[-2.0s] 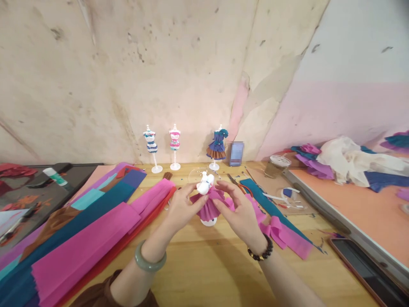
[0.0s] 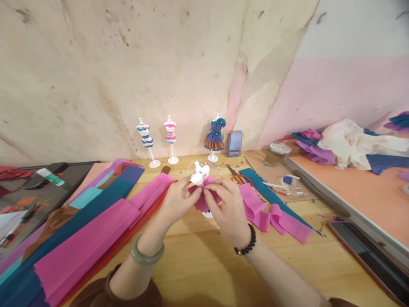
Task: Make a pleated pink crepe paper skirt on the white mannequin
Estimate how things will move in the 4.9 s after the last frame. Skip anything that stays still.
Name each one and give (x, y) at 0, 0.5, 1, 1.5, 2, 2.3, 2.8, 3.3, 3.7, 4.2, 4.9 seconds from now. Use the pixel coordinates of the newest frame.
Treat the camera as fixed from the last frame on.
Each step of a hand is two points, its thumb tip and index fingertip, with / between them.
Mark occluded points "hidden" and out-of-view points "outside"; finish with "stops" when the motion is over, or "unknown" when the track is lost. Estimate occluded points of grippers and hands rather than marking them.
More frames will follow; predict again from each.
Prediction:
right hand: (207, 190)/(203, 192) (208, 187)/(204, 190) (206, 187)/(207, 184) (206, 186)/(207, 184) (205, 187)/(206, 183) (205, 188)/(206, 182) (205, 188)/(206, 181) (214, 181)/(210, 179) (208, 185)/(209, 177) (196, 185)/(199, 156) (205, 170)/(204, 158)

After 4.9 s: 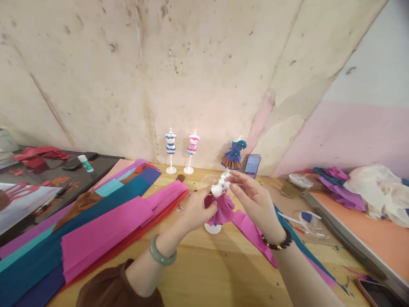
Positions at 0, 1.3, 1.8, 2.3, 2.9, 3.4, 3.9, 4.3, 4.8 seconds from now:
white mannequin with pink pleated skirt: (220, 202) (223, 197) (226, 200) (229, 200) stops
folded pink crepe paper strip: (261, 239) (261, 239) (261, 239) (261, 239) (268, 237) (276, 235) (277, 229) (277, 245) (277, 245)
teal crepe paper strip: (297, 240) (297, 240) (297, 240) (297, 240) (297, 240) (297, 240) (297, 240) (297, 240) (287, 227)
left hand: (215, 202)/(222, 194) (195, 180)/(198, 180) (195, 186)/(197, 190) (181, 201)/(184, 201) (184, 214)/(184, 215) (202, 224)/(200, 230) (202, 223)/(198, 230) (201, 220)/(192, 238) (201, 218)/(193, 232)
right hand: (230, 184)/(228, 173) (231, 169)/(226, 173) (238, 172)/(232, 170) (242, 176)/(235, 171) (274, 250)/(262, 234) (286, 229)/(271, 223) (273, 233)/(264, 231) (248, 257)/(241, 256) (295, 228)/(287, 224)

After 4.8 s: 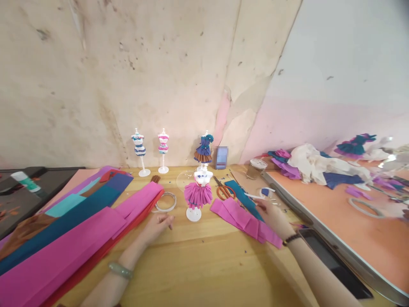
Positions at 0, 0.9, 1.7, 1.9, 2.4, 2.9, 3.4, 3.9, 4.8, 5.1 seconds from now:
teal crepe paper strip: (250, 205) (242, 233) (223, 251) (214, 248) (190, 256) (192, 254) (189, 254) (194, 250) (191, 249) (188, 249)
left hand: (176, 216)/(170, 231) (175, 222)/(193, 218) (195, 263)/(197, 251) (172, 253)/(182, 245) (139, 258)/(146, 247) (149, 264)/(155, 242) (156, 271)/(170, 264) (146, 257)/(151, 261) (138, 251)/(140, 245) (136, 253)/(140, 247)
right hand: (256, 205)/(251, 203) (238, 239)/(240, 244) (237, 244)/(233, 241) (237, 245)/(233, 242) (237, 251)/(234, 249) (239, 255)/(235, 251) (245, 260)/(231, 260) (242, 255)/(238, 257) (239, 245)/(243, 256) (240, 246)/(243, 256)

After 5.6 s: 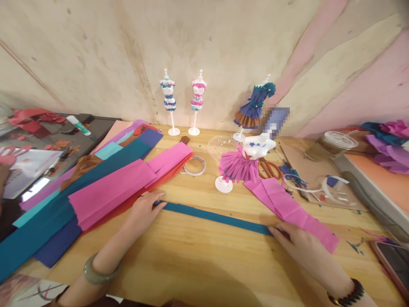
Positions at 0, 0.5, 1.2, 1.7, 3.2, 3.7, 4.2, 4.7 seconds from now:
left hand: (163, 202)/(165, 195) (164, 201)/(165, 194) (163, 201)/(164, 193) (164, 202)/(167, 195) (159, 201)/(162, 194) (159, 200)/(162, 193) (208, 237)/(210, 211) (232, 260)/(230, 219)
right hand: (272, 227)/(276, 238) (272, 226)/(275, 234) (265, 234)/(256, 223) (205, 236)/(206, 210) (254, 242)/(261, 215) (252, 238)/(262, 215) (252, 239)/(260, 214) (256, 237)/(265, 212)

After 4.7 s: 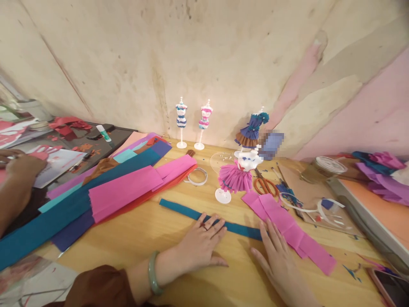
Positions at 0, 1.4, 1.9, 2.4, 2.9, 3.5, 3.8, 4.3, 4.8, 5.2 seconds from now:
teal crepe paper strip: (215, 222) (213, 222) (213, 220) (215, 219) (212, 218) (208, 219) (210, 218) (210, 219) (217, 233) (214, 233)
left hand: (227, 268)/(227, 229) (186, 244)/(187, 213) (187, 241)/(192, 214) (193, 242)/(195, 216) (228, 265)/(229, 229) (227, 261)/(229, 231) (228, 261)/(229, 232) (226, 245)/(232, 228) (212, 233)/(214, 237) (205, 233)/(209, 237)
right hand: (252, 250)/(260, 224) (227, 256)/(227, 227) (253, 256)/(253, 233) (275, 241)/(272, 230) (271, 234)/(268, 222) (264, 232)/(258, 229) (270, 239)/(264, 241) (277, 254)/(264, 250) (283, 271)/(269, 268) (278, 270)/(269, 265)

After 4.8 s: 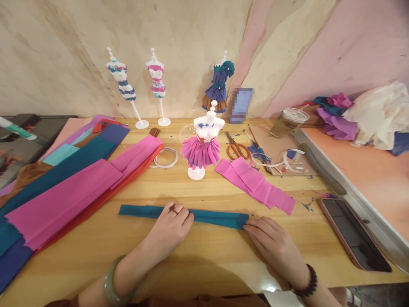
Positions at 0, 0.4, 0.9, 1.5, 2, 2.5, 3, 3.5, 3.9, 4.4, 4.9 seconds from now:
left hand: (185, 217)/(189, 219) (178, 219)/(184, 221) (185, 209)/(182, 217) (187, 207)/(182, 214) (187, 208)/(180, 216) (188, 209)/(182, 215) (188, 209)/(182, 215) (187, 209)/(181, 214) (187, 209)/(181, 214) (188, 208)/(180, 216) (186, 214)/(180, 215)
right hand: (253, 230)/(242, 230) (249, 229)/(242, 227) (243, 214)/(245, 223) (240, 213)/(247, 221) (243, 211)/(250, 219) (202, 235)/(201, 211) (211, 239)/(213, 212) (203, 236)/(204, 211) (199, 236)/(203, 211) (228, 239)/(239, 215) (197, 237)/(198, 209)

